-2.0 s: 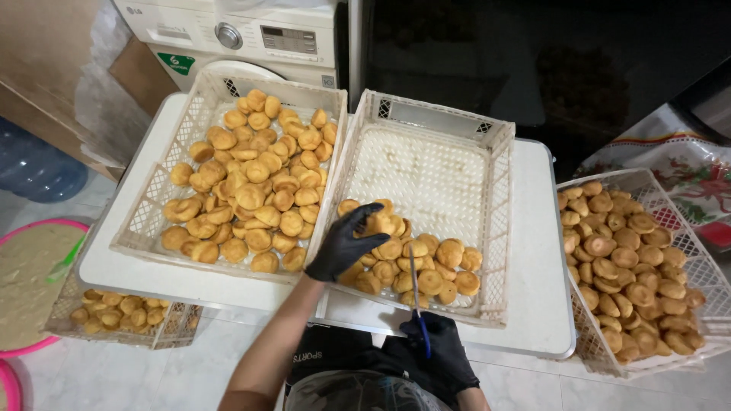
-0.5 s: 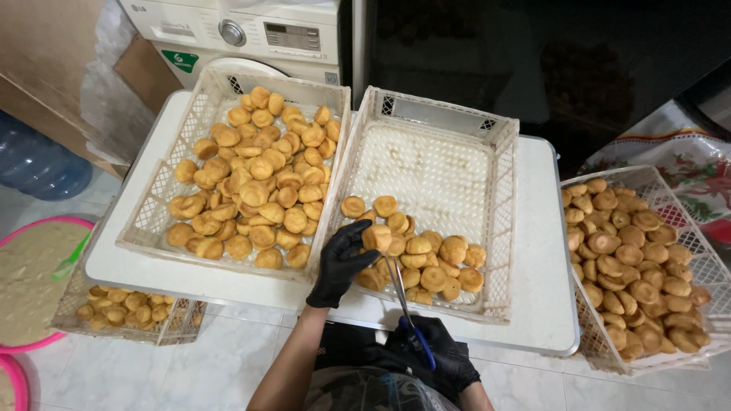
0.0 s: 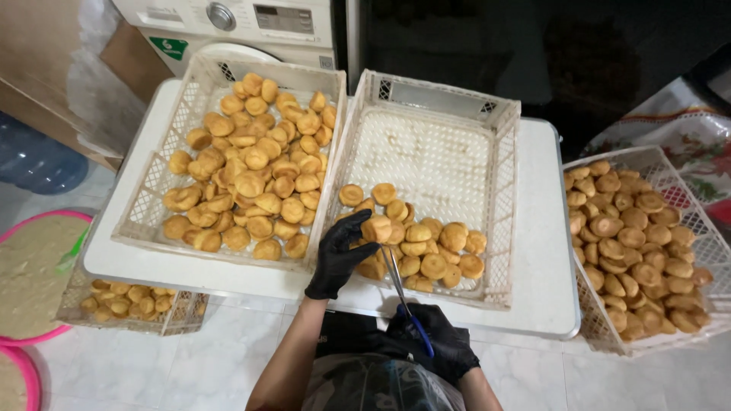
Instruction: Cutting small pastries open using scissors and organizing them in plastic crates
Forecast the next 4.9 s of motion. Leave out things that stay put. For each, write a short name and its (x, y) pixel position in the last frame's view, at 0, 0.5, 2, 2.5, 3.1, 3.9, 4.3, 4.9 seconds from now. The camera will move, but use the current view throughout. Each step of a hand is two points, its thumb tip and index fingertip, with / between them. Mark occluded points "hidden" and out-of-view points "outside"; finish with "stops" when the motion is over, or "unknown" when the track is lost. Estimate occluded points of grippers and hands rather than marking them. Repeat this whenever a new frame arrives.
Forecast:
blue-handled scissors: hidden hidden (430, 291) (428, 292) (426, 296) (408, 299) stops
round golden pastry: (377, 228) (391, 247) hidden hidden hidden hidden hidden hidden
round golden pastry: hidden hidden hidden (416, 248) (380, 223) (386, 234) (396, 251) (394, 251)
left hand: (379, 248)/(366, 215) (393, 268)/(384, 230) (407, 257)/(417, 228) (417, 262)/(423, 235) (376, 219)/(381, 200) (388, 235)/(386, 210) (399, 256)/(408, 238) (399, 254)/(406, 239)

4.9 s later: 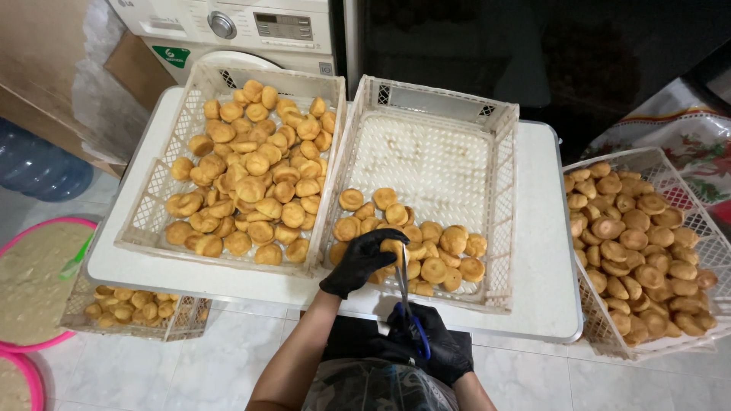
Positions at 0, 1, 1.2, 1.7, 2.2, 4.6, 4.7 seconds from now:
blue-handled scissors: (407, 301) (422, 293) (422, 293) (425, 291) (425, 289) (415, 296) (417, 293)
round golden pastry: (393, 251) (357, 200) hidden hidden hidden hidden hidden
round golden pastry: hidden hidden hidden (392, 238) (385, 236) (355, 209) (304, 165)
left hand: (398, 254)/(405, 239) (343, 196)/(361, 191) (391, 222)/(388, 197) (393, 251)/(396, 225) (400, 250)/(394, 219) (335, 211)/(337, 204) (324, 188)/(319, 177)
right hand: (410, 330)/(411, 308) (407, 315)/(411, 319) (412, 307)/(411, 310) (412, 305)/(411, 312) (416, 306)/(412, 308) (401, 322)/(407, 323) (402, 322)/(408, 321)

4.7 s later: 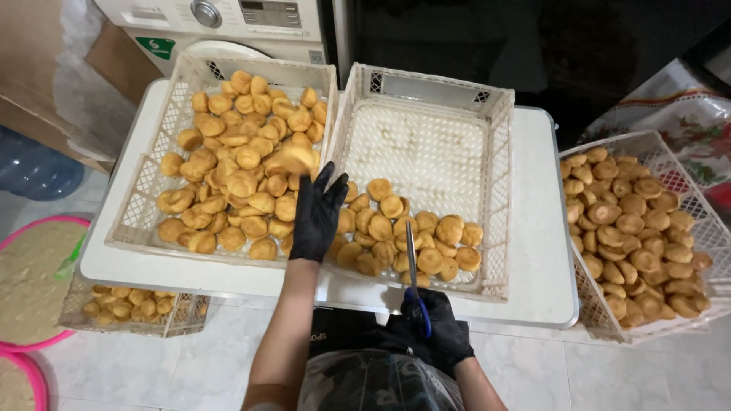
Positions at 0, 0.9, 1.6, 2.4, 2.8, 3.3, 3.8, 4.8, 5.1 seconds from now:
blue-handled scissors: (413, 285) (413, 286) (409, 293) (402, 292) (420, 284) (430, 281) (429, 283) (406, 293) (403, 292)
round golden pastry: (349, 191) hidden (382, 221) (393, 247) (333, 187) hidden hidden hidden hidden
round golden pastry: hidden hidden hidden hidden hidden hidden (415, 233) (387, 234) (392, 250)
left hand: (317, 182)/(312, 170) (355, 182)/(356, 181) (391, 236)/(377, 197) (401, 271)/(396, 222) (352, 198)/(340, 177) (417, 261)/(419, 240) (421, 247)/(425, 212) (392, 254)/(387, 216) (397, 272)/(394, 226)
right hand: (399, 314)/(406, 314) (405, 302)/(407, 312) (403, 308)/(403, 303) (400, 320)/(399, 311) (408, 299)/(413, 306) (417, 293)/(418, 300) (416, 294)/(416, 303) (425, 304)/(412, 300) (398, 316)/(399, 309)

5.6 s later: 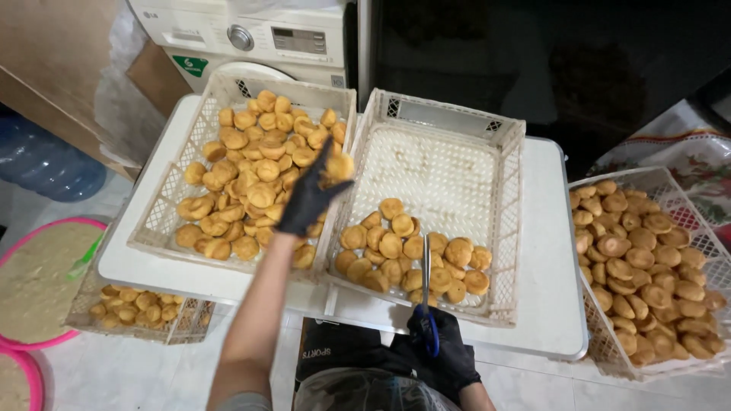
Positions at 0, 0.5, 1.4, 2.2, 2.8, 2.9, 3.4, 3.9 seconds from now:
round golden pastry: (391, 208) (391, 208) (391, 208) (391, 206) (392, 204) (384, 213) (384, 242) (380, 247)
left hand: (352, 184)/(335, 144) (265, 196)/(255, 180) (259, 208)/(255, 201) (388, 215)/(414, 196) (395, 202)/(403, 184) (382, 209)/(390, 189) (382, 250)/(380, 221) (383, 248)/(376, 227)
right hand: (413, 313)/(414, 321) (419, 310)/(419, 303) unknown

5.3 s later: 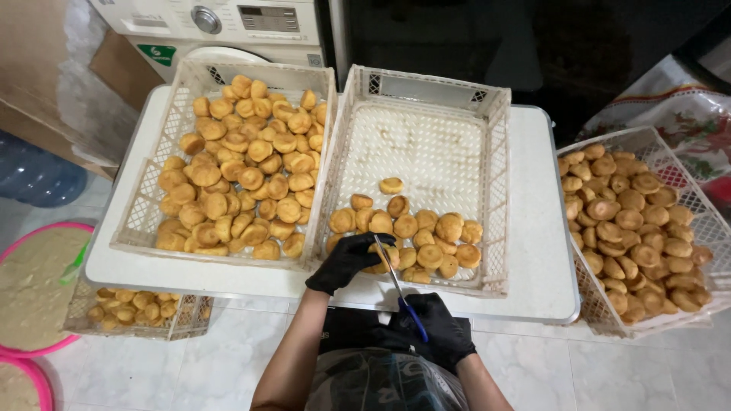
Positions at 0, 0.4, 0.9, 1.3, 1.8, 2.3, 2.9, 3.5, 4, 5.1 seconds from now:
blue-handled scissors: (399, 289) (408, 293) (421, 288) (421, 279) (410, 283) (405, 288) (401, 293) (403, 290) (408, 279) (417, 280)
round golden pastry: (383, 256) (297, 161) hidden hidden hidden hidden hidden hidden hidden hidden
round golden pastry: (391, 185) (391, 185) (391, 185) (396, 175) (389, 212) (374, 217) (370, 221) (390, 249) (324, 188) hidden
left hand: (385, 256)/(393, 240) (291, 173)/(301, 160) (397, 192)/(407, 170) (397, 191)/(401, 166) (394, 228)/(383, 192) (378, 230)/(365, 197) (377, 237)/(365, 207) (391, 266)/(386, 222) (333, 202)/(332, 185) (392, 213)/(393, 186)
right hand: (397, 322)/(399, 312) (403, 320)/(416, 319) (416, 310)/(421, 309) (459, 324)/(463, 326) (416, 309)/(419, 312) (400, 310)/(402, 316) (405, 321)/(397, 313) (424, 307)/(407, 299) (397, 313)/(400, 305) (407, 300)/(410, 305)

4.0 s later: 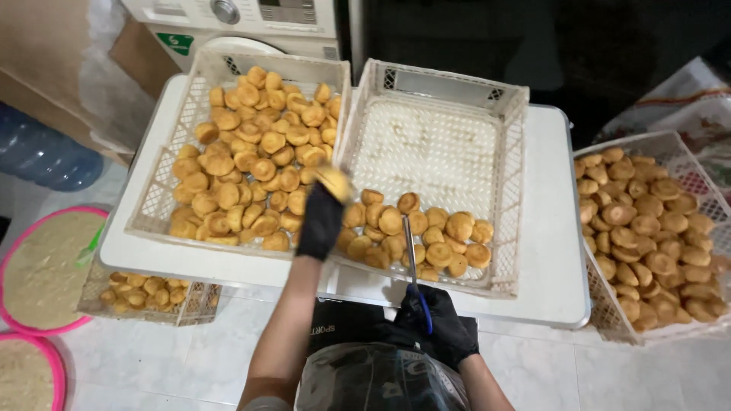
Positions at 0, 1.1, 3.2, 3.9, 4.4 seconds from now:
blue-handled scissors: (413, 277) (422, 279) (401, 283) (419, 275) (436, 272)
round golden pastry: hidden (401, 199) (394, 241) (289, 155) hidden
left hand: (341, 198)/(341, 180) (400, 211)/(402, 184) (395, 262)/(389, 215) (363, 189)/(352, 163) (401, 199)/(419, 195)
right hand: (401, 311)/(405, 303) (411, 298)/(414, 303) (389, 312)/(388, 303) (407, 286)/(413, 297) (423, 280)/(427, 292)

